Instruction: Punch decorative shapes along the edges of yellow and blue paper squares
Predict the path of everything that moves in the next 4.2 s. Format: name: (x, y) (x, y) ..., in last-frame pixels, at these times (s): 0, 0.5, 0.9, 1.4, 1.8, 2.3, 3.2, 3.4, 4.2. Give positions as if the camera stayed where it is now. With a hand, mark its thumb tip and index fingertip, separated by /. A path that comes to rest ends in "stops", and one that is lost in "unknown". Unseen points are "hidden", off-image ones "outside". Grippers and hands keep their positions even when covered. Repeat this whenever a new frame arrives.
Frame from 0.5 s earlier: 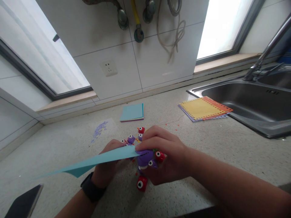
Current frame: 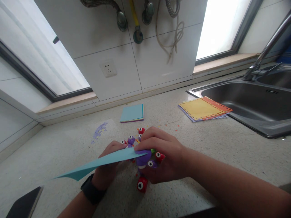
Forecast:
light blue paper square: hidden (95, 163) (110, 137) (117, 134) stops
purple craft punch: (143, 158) (143, 152) (141, 139) (138, 140) (138, 141) stops
right hand: (141, 170)/(135, 152) (141, 165)/(135, 148) (138, 144)/(143, 142) (135, 140)/(139, 144) (135, 140)/(139, 144) (134, 141)/(139, 145) (133, 142)/(139, 145) stops

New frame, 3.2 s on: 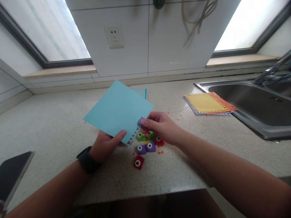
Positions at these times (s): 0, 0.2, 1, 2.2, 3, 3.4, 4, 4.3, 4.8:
purple craft punch: (142, 122) (142, 122) (142, 123) (142, 124) (143, 125) (149, 116) (160, 110) (160, 115) (160, 116)
left hand: (125, 131)/(124, 131) (126, 131)/(124, 133) (127, 131)/(124, 133) (126, 131)/(124, 132) (128, 135)/(126, 139) (127, 131)/(122, 141) stops
right hand: (139, 121)/(143, 126) (139, 122)/(143, 126) (139, 122)/(143, 126) (139, 121)/(143, 126) (139, 125)/(145, 126) (146, 113)/(151, 118) (157, 108)/(159, 113) (158, 113)/(158, 116) (159, 114)/(161, 119)

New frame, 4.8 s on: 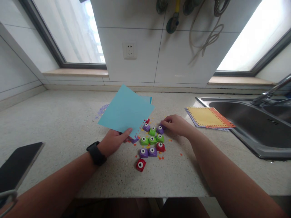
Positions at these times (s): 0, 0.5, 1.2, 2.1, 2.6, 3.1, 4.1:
light blue paper square: (126, 111) (125, 111) (123, 111) (123, 110) (123, 110) (123, 109) (137, 135)
green craft punch: (153, 131) (153, 131) (153, 131) (153, 130) (158, 115) (153, 122) (166, 129)
left hand: (132, 129)/(127, 142) (131, 129)/(126, 140) (131, 128)/(127, 139) (131, 128)/(126, 140) (131, 127)/(125, 140) (133, 127)/(126, 142) (131, 130)/(133, 123)
right hand: (162, 122)/(163, 127) (162, 124)/(168, 127) (160, 122)/(158, 123) (151, 129)/(151, 129) (159, 112)/(159, 112) (153, 123)/(148, 116) (165, 130)/(157, 131)

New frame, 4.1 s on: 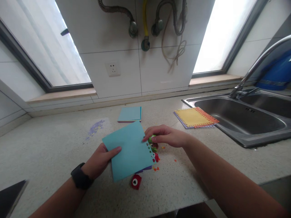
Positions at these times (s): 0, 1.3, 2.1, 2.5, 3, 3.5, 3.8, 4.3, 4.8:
green craft punch: (152, 139) (154, 135) (148, 133) (147, 132) (146, 131) (145, 134) (143, 135) (143, 139) (142, 139)
left hand: (121, 146)/(124, 137) (116, 153)/(120, 147) (118, 152)/(122, 147) (118, 144)/(118, 140) (115, 138)/(121, 136) (122, 146)/(124, 141) stops
right hand: (151, 140)/(145, 142) (155, 146)/(151, 127) (150, 142)/(143, 127) (147, 136)/(144, 130) (144, 130)/(144, 133) (142, 135)/(143, 137) (141, 135)/(146, 140) (141, 138)/(145, 142) (140, 139)/(147, 143)

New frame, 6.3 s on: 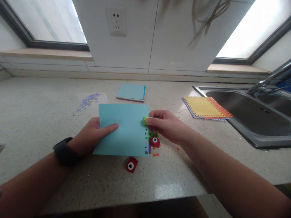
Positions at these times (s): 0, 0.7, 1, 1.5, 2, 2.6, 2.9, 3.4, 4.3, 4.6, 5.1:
green craft punch: (146, 121) (146, 121) (146, 121) (146, 121) (146, 121) (147, 122) (147, 123) (161, 105) (155, 114) stops
right hand: (143, 121)/(150, 125) (143, 120)/(150, 126) (143, 121)/(150, 125) (143, 120)/(150, 125) (143, 122)/(151, 126) (143, 122)/(153, 125) (143, 122)/(153, 125) (161, 101)/(159, 106) (156, 111)/(155, 116) (156, 110)/(155, 111) (162, 105)/(161, 106)

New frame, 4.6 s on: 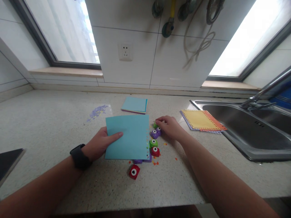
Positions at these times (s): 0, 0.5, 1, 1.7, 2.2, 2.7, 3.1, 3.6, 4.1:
light blue paper square: (128, 137) (128, 137) (126, 133) (109, 130) (116, 137) (118, 138) (118, 138) (117, 145) (118, 145)
green craft punch: (156, 125) (156, 125) (157, 126) hidden hidden (162, 127) stops
red craft punch: hidden hidden hidden (142, 123) (146, 125) (157, 113) (160, 106) (157, 127) (156, 127)
left hand: (123, 133)/(125, 126) (124, 133)/(125, 127) (122, 131)/(122, 125) (106, 131)/(105, 125) (112, 135)/(112, 130) (113, 136)/(114, 133) (109, 139)/(110, 142) (110, 145)/(115, 143) (109, 145)/(114, 142)
right hand: (156, 122)/(155, 122) (161, 118)/(160, 118) (159, 121)/(158, 122) (155, 122)/(150, 119) (145, 126)/(146, 124) (158, 108)/(163, 111) (158, 115)/(167, 104) (155, 138)/(158, 118) (156, 138)/(157, 119)

